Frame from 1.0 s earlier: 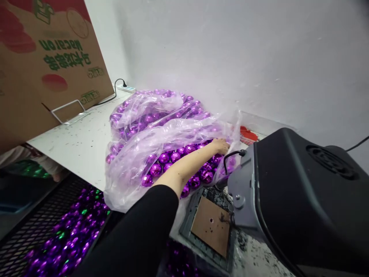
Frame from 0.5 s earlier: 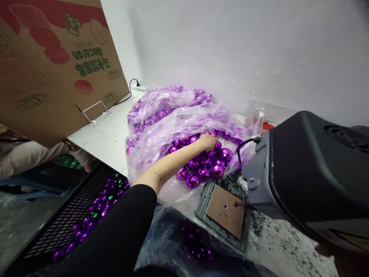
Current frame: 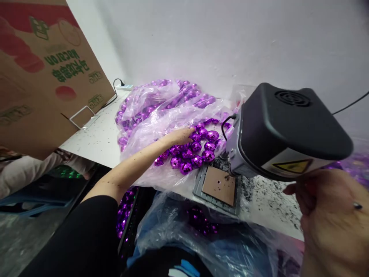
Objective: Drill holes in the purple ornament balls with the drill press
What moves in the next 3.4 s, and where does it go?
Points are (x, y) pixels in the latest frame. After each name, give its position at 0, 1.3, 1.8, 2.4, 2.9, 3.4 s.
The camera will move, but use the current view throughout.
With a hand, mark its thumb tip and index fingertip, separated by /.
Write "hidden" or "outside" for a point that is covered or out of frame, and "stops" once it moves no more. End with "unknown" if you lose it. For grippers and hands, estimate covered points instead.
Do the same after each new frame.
drill press feed lever with red grip: (314, 189) hidden (338, 158) (347, 163) (302, 207) (291, 204)
purple ornament ball: hidden (210, 178) (218, 177) (223, 180) stops
left hand: (191, 140)/(196, 133) (211, 174)/(212, 173) (222, 184)/(219, 169) (227, 188)/(225, 173) stops

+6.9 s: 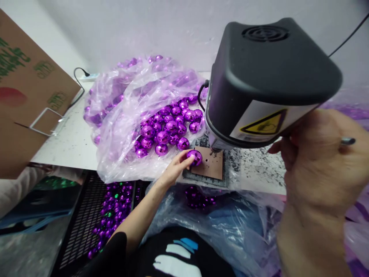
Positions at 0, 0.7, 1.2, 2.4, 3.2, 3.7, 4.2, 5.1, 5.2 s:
drill press feed lever with red grip: (313, 138) (313, 139) (278, 171) hidden hidden (311, 139) (312, 138) (322, 127) (322, 127)
purple ornament ball: (195, 158) (210, 158) (210, 158) (210, 158) hidden hidden hidden hidden hidden
purple ornament ball: (183, 144) (183, 144) (183, 144) (183, 144) (183, 143) (198, 157) (205, 160) stops
left hand: (195, 157)/(196, 152) (216, 163)/(211, 152) (216, 164)/(211, 153) (216, 164)/(212, 153) (186, 148)/(188, 137) (203, 164)/(198, 148) (210, 166)/(209, 151) (214, 164)/(210, 152) (214, 164)/(210, 152)
right hand: (315, 110)/(282, 135) (310, 108)/(279, 133) (277, 157)/(260, 155) unknown

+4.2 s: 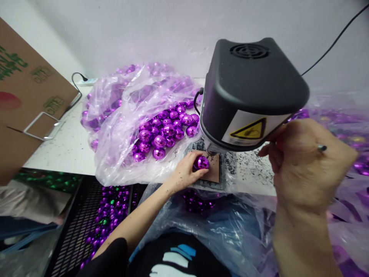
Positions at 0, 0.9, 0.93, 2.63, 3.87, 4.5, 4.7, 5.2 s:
drill press feed lever with red grip: (294, 142) (302, 132) (302, 131) (298, 142) (296, 136) (296, 120) (292, 134) hidden
purple ornament ball: (202, 163) (204, 162) (203, 162) (207, 161) (207, 162) (196, 185) hidden hidden
left hand: (206, 169)/(205, 154) (211, 167)/(206, 155) (210, 166)/(206, 155) (214, 167)/(207, 154) (213, 167)/(207, 154) (206, 196)/(201, 171) (194, 190)/(189, 166) (163, 144)/(162, 140)

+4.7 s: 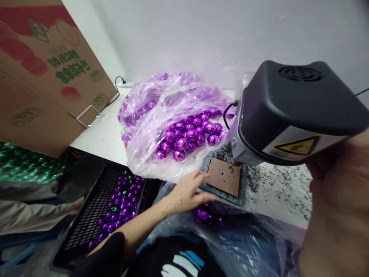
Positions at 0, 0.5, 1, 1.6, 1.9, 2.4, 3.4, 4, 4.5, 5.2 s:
drill press feed lever with red grip: (343, 158) hidden hidden (353, 136) (354, 136) (352, 167) (292, 198) (352, 160) (354, 155) (357, 148)
purple ornament ball: (182, 144) (185, 149) (208, 166) (222, 170) (226, 171) (227, 171) (227, 171) (227, 173) (206, 213) hidden
left hand: (211, 197)/(209, 172) (187, 146)/(185, 143) (213, 169)/(208, 158) (226, 179)/(225, 162) (228, 178)/(227, 163) (231, 178)/(227, 165) (232, 180)/(228, 165) (232, 181)/(229, 166) (216, 200)/(212, 175) (203, 148)/(205, 146)

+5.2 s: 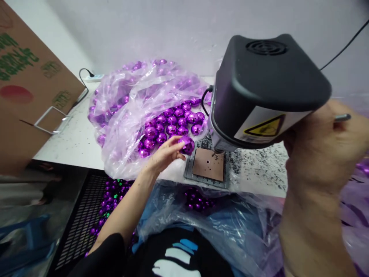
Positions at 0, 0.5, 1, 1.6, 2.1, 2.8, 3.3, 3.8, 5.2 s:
drill press feed lever with red grip: (317, 123) (319, 109) (320, 109) (274, 172) (264, 173) (315, 124) (314, 127) (313, 129) (321, 121)
purple ornament ball: (187, 145) (201, 156) (212, 159) (212, 160) (211, 160) (206, 166) hidden hidden hidden
purple ornament ball: (164, 150) (164, 150) (164, 150) (164, 150) (164, 150) (164, 150) (163, 149) (181, 157) (211, 158)
left hand: (185, 141)/(188, 138) (203, 156)/(201, 149) (216, 166)/(211, 153) (216, 166)/(212, 154) (217, 166)/(213, 153) (215, 176)/(208, 158) (170, 150)/(165, 146) (177, 151)/(186, 151) (217, 166)/(212, 152)
right hand: (311, 95)/(284, 121) (315, 78)/(281, 108) (319, 74)/(284, 109) (268, 162)/(259, 160) (259, 169)/(254, 160) (306, 95)/(294, 122) unknown

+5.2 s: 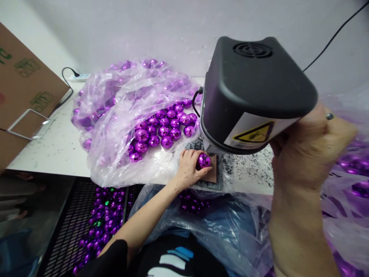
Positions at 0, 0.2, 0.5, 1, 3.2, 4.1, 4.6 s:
drill press feed lever with red grip: (306, 125) (301, 136) (265, 171) (258, 174) (296, 115) (280, 153) (271, 175)
purple ornament ball: (167, 142) (167, 142) (167, 142) (167, 142) (189, 160) (203, 161) (204, 162)
left hand: (210, 167)/(205, 154) (209, 168)/(205, 155) (210, 167)/(205, 154) (210, 168)/(204, 156) (190, 159)/(192, 155) (208, 167)/(205, 156) (209, 168)/(205, 155)
right hand: (294, 101)/(269, 122) (301, 111)/(272, 136) (264, 164)/(254, 160) (261, 172)/(251, 162) (279, 87)/(277, 112) unknown

